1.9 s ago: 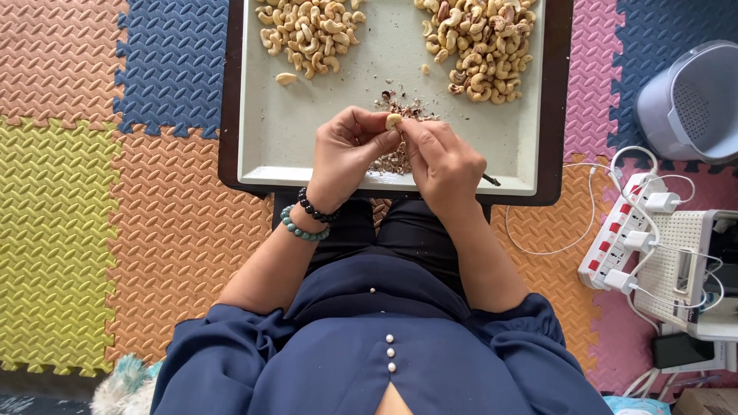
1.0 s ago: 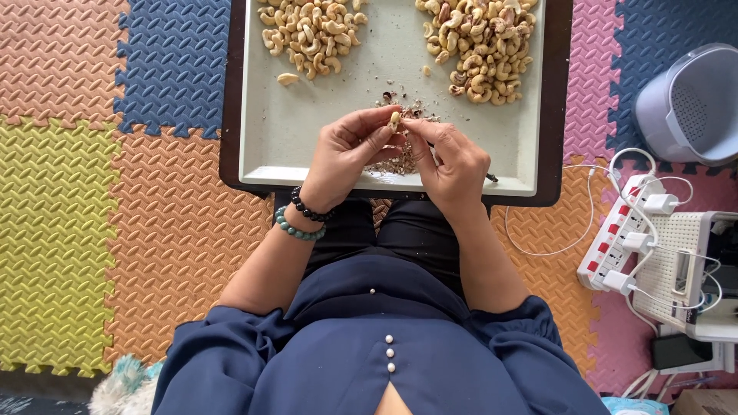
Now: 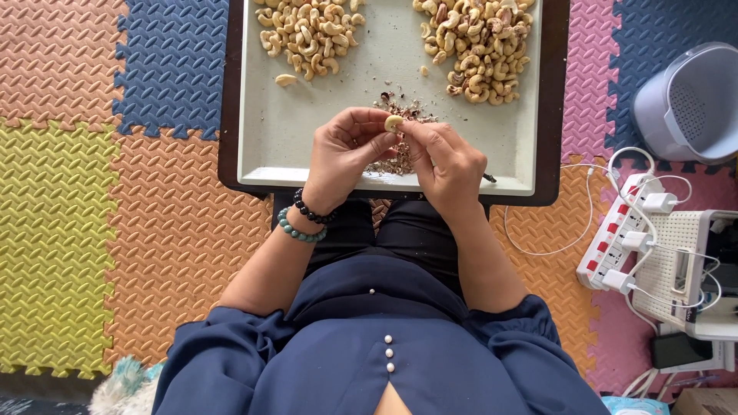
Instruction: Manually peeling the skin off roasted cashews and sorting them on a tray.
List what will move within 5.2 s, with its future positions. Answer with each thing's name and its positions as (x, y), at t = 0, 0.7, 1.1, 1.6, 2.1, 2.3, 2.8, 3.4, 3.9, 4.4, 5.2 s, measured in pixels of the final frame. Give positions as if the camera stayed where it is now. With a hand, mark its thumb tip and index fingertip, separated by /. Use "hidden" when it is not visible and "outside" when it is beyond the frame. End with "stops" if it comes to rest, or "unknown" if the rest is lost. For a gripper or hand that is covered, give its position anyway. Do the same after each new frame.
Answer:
thin black peeling knife: (446, 153) (475, 154) (493, 151) (499, 147) (490, 150) (537, 144) (530, 148) (520, 154) (438, 150) stops
pale whole cashew: (393, 122) (320, 70) (335, 69) stops
small broken cashew piece: (423, 70) (423, 70) (425, 80) (428, 92) (431, 104) hidden hidden hidden hidden hidden hidden
cashew with brown skin patches: (454, 89) (454, 89) (454, 89) (454, 89) (454, 89) (454, 89) (454, 89) (454, 111) (383, 120) stops
left hand: (393, 135)/(386, 116) (317, 78)/(319, 59) (416, 74)/(418, 55) (428, 68)/(431, 62) (419, 111)/(416, 95) (363, 65)/(367, 51) (443, 90)/(455, 83) (452, 120)/(460, 101) (381, 134)/(379, 106) (380, 135)/(379, 110) (381, 131)/(384, 112)
right hand: (408, 132)/(398, 126) (441, 131)/(434, 117) (461, 125)/(458, 111) (469, 119)/(472, 103) (457, 120)/(452, 109) (518, 112)/(518, 97) (510, 120)/(512, 103) (499, 125)/(498, 110) (395, 131)/(392, 119) stops

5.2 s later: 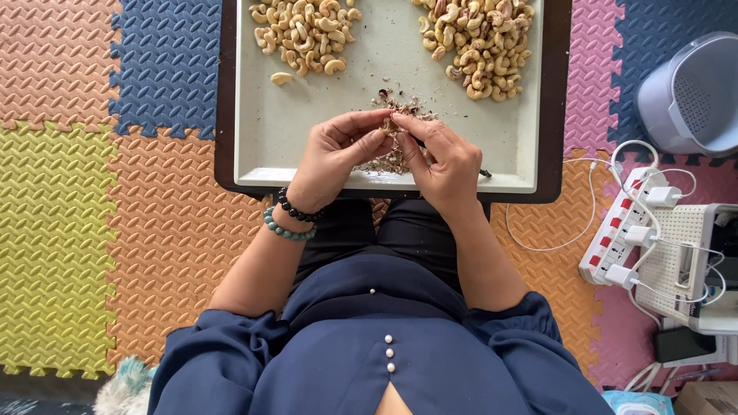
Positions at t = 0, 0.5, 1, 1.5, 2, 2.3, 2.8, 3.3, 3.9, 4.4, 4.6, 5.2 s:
cashew with brown skin patches: (387, 124) (389, 127) (386, 124) (385, 127) (386, 124) (384, 119) (388, 127) (385, 135) (386, 140) (385, 121) (384, 120) (377, 121)
left hand: (383, 131)/(386, 111) (383, 134)/(390, 114) (383, 131)/(385, 110) (379, 132)/(385, 114) (380, 128)/(388, 107) (382, 128)/(389, 104) (387, 134)/(388, 109) (384, 141)/(387, 109) (384, 146)/(385, 107) (382, 126)/(384, 100) stops
right hand: (400, 130)/(393, 119) (405, 124)/(397, 117) (399, 128)/(392, 119) (399, 130)/(392, 120) (405, 122)/(397, 116) (401, 126)/(392, 114) (400, 126)/(391, 117) (400, 133)/(394, 124) (402, 136)/(396, 125) (412, 120)/(406, 104) (401, 124)/(394, 113) (395, 127)/(387, 117)

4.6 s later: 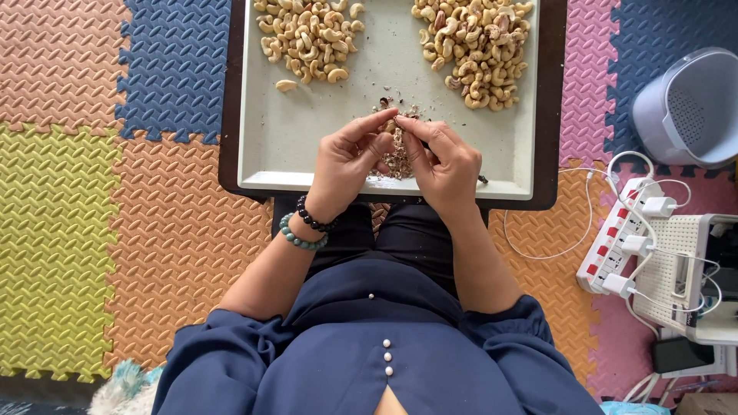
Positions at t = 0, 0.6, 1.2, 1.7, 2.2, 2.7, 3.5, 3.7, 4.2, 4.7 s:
left hand: (389, 139)/(390, 112) (389, 135)/(387, 112) (383, 136)/(388, 117) (386, 140)/(385, 117) (384, 139)/(376, 101) (387, 139)/(372, 96) (388, 135)/(384, 119) (390, 136)/(385, 122) (387, 137)/(382, 123) (385, 138)/(379, 128)
right hand: (405, 130)/(397, 120) (398, 134)/(391, 123) (395, 140)/(390, 130) (398, 137)/(390, 129) (391, 139)/(386, 130) (399, 135)/(390, 121) (400, 133)/(392, 120) (402, 134)/(393, 125) (404, 131)/(395, 119) (404, 131)/(395, 118)

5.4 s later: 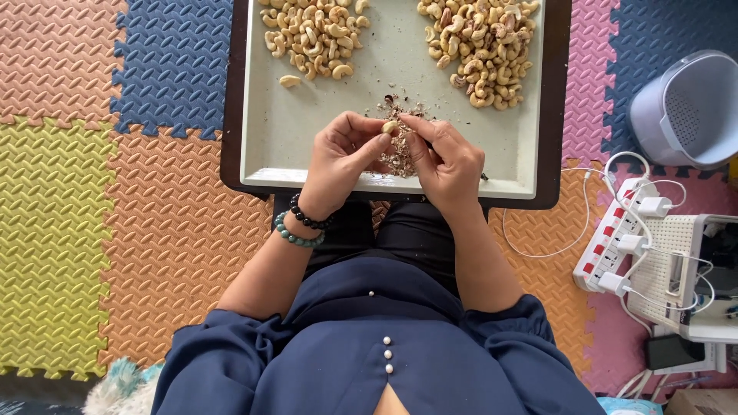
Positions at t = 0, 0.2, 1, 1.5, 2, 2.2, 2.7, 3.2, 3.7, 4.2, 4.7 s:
left hand: (385, 137)/(382, 125) (383, 132)/(385, 108) (390, 141)/(389, 120) (394, 139)/(391, 119) (384, 130)/(390, 109) (375, 124)/(383, 107) (388, 137)/(390, 106) (387, 138)/(391, 108) (392, 140)/(392, 110) (383, 135)/(394, 107) (385, 138)/(394, 111)
right hand: (409, 131)/(402, 119) (407, 132)/(400, 119) (404, 136)/(395, 122) (400, 139)/(394, 123) (412, 128)/(401, 117) (401, 133)/(393, 122) stops

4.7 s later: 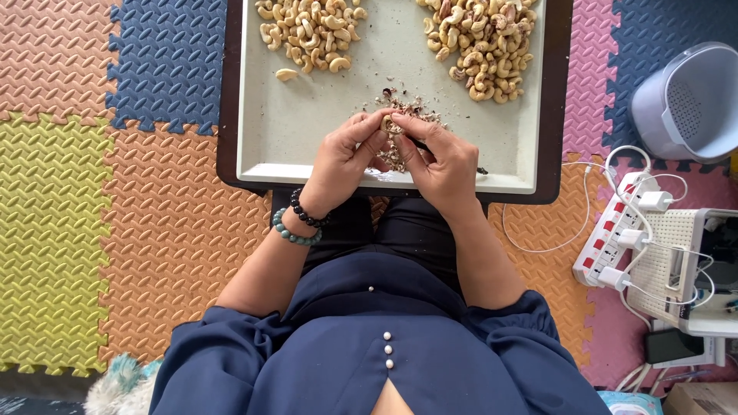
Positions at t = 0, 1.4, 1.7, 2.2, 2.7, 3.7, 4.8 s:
left hand: (383, 133)/(391, 106) (386, 134)/(391, 116) (389, 133)/(393, 118) (380, 130)/(391, 109) (381, 131)/(388, 111) (379, 116)/(386, 107) (378, 120)/(382, 104)

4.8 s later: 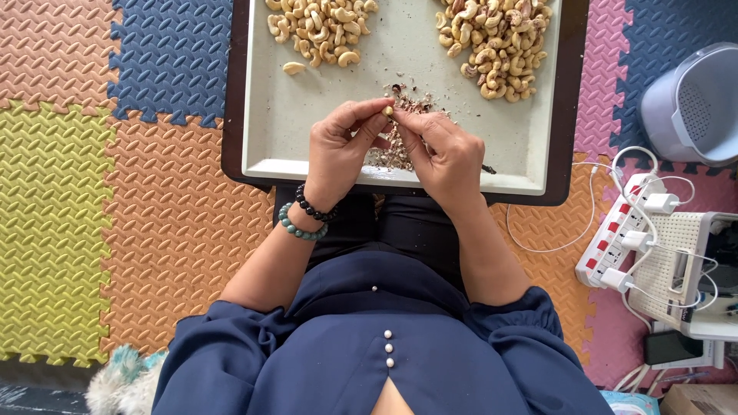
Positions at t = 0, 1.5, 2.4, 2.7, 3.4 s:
right hand: (400, 122)/(392, 114) (402, 116)/(394, 107) (402, 118)/(401, 99) (404, 118)/(398, 102) (401, 123)/(403, 107)

